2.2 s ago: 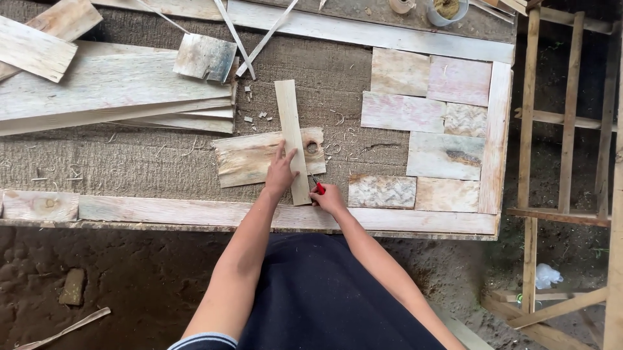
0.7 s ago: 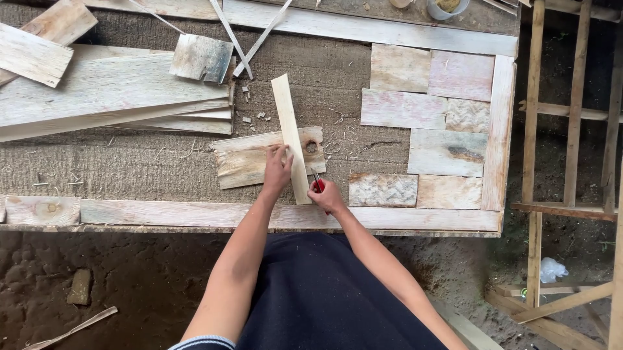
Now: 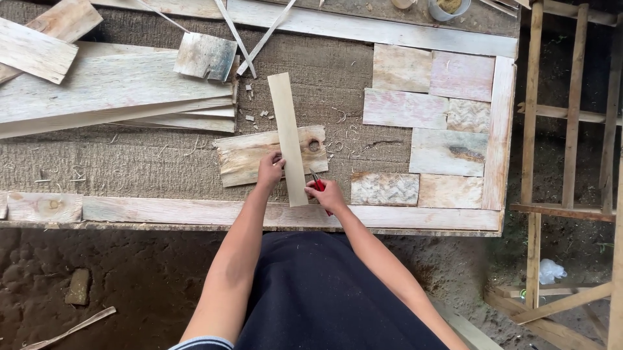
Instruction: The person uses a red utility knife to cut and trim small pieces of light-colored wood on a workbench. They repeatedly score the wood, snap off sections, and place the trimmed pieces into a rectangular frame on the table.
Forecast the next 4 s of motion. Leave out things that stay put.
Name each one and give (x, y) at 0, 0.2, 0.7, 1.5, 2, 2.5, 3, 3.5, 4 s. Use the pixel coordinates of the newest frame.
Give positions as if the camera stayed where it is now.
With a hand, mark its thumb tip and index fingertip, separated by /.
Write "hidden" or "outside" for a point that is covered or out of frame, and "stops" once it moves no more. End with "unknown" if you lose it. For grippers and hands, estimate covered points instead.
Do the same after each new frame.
left hand: (285, 159)/(286, 151) (289, 161)/(286, 150) (294, 166)/(282, 144) (301, 172)/(295, 146) stops

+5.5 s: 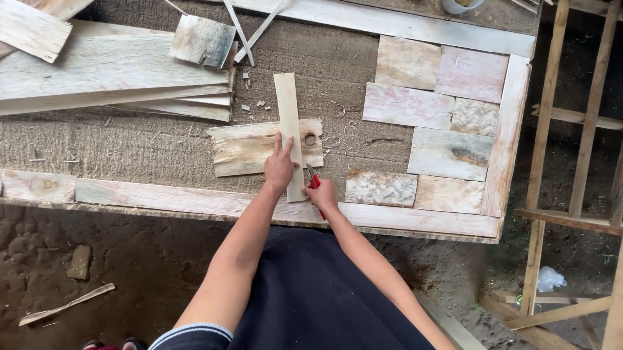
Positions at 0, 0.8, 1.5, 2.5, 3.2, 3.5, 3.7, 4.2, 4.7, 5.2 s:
red utility knife: (314, 182) (315, 183) (324, 176) (303, 133) (301, 145) (304, 178) (305, 183) (307, 148) (301, 133) (302, 142)
right hand: (306, 191)/(305, 188) (303, 190)/(304, 188) (315, 190)/(316, 184) (298, 147)/(304, 142) (295, 159)/(303, 154) (298, 194)/(306, 188) (301, 198)/(309, 194) (307, 160)/(311, 161) (298, 145)/(304, 145) (293, 154)/(302, 153)

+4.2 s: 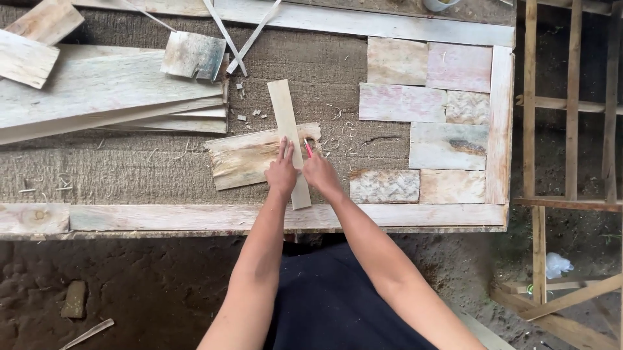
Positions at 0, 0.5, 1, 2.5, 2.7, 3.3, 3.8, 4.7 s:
red utility knife: (309, 151) (300, 136) (302, 146) (303, 137) (303, 136) (308, 170) (313, 188) (304, 136)
right hand: (309, 162)/(313, 164) (299, 148)/(304, 148) (294, 158)/(303, 158) (307, 140)/(308, 145) (303, 142)/(305, 147) (306, 179)/(309, 183) (314, 198)/(314, 201) (302, 142)/(306, 146)

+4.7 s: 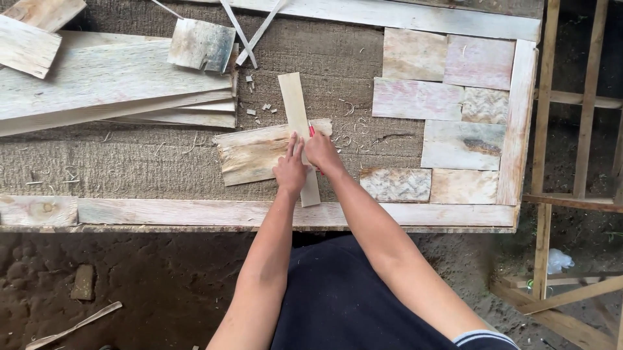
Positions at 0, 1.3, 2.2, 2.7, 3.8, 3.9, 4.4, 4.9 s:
red utility knife: (312, 132) (319, 179) (322, 145) (313, 137) (325, 198) (334, 197) (354, 181) (348, 165)
long narrow wooden strip: (300, 139) (300, 141) (302, 142) (302, 142) (302, 137) (301, 136) (302, 140) (249, 113)
left hand: (310, 169)/(303, 139) (309, 170)/(303, 142) (310, 171)/(303, 143) (308, 171)/(304, 142) (311, 169)/(298, 143) (312, 166)/(293, 142) (307, 182)/(292, 158) (247, 155)/(230, 125)
right hand: (310, 139)/(314, 142) (319, 193)/(320, 190) (322, 151)/(324, 156) (311, 146)/(314, 149) (324, 202)/(324, 208) (326, 200)/(328, 207) (346, 181)/(345, 188) (340, 174)/(338, 177)

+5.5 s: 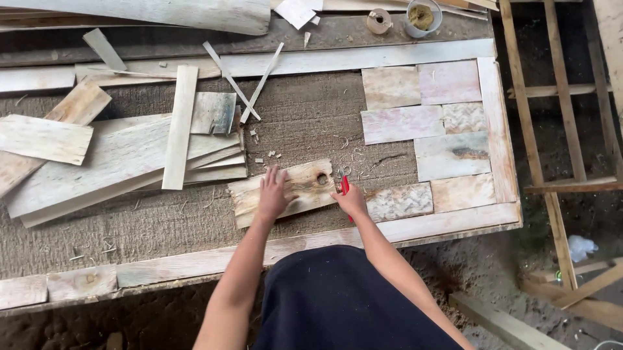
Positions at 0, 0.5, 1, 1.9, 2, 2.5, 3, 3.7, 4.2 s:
red utility knife: (346, 187) (337, 183) (333, 176) (337, 175) (335, 174) (330, 171) (329, 171) (328, 171) (324, 174)
wood piece with knot hole: (283, 192) (279, 189) (279, 187) (279, 206) (278, 205) (274, 208) stops
left hand: (300, 198)/(287, 172) (313, 211)/(299, 168) (288, 201)/(299, 172) (306, 179)/(296, 175) (303, 177)/(294, 177) (296, 177)/(288, 180) (295, 178)/(289, 182) (295, 177)/(290, 182) (289, 172)/(284, 180)
right hand: (332, 196)/(340, 192) (322, 180)/(325, 186) (319, 174)/(324, 180) (318, 186)/(321, 182) (314, 187)/(318, 182) (307, 186)/(311, 181) (309, 180)/(313, 179) (308, 180)/(310, 181) (305, 183)/(307, 183)

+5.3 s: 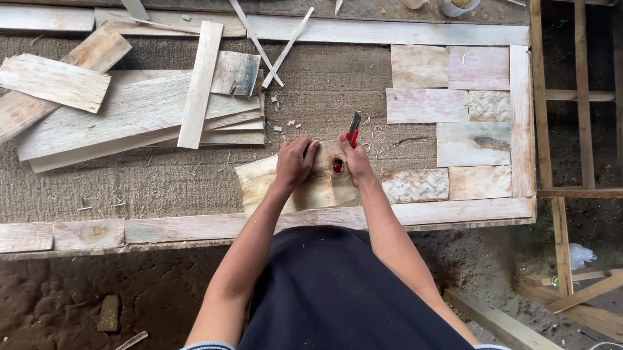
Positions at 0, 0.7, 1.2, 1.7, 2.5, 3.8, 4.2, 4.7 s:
red utility knife: (353, 137) (352, 144) (342, 145) (351, 147) (346, 138) (319, 135) (316, 132) (321, 143)
wood piece with knot hole: (297, 178) (284, 173) (292, 155) (290, 158) stops
left hand: (317, 142)/(313, 149) (314, 138)/(314, 134) (325, 159)/(320, 164) (313, 181)/(293, 132) (311, 184)/(308, 136) (313, 180)/(305, 137) stops
right hand: (340, 136)/(340, 148) (333, 136)/(335, 146) (322, 152)/(334, 159) (334, 152)/(341, 149) (323, 146)/(339, 149) (319, 147)/(322, 150) (312, 145)/(315, 146) (320, 155)/(326, 157)

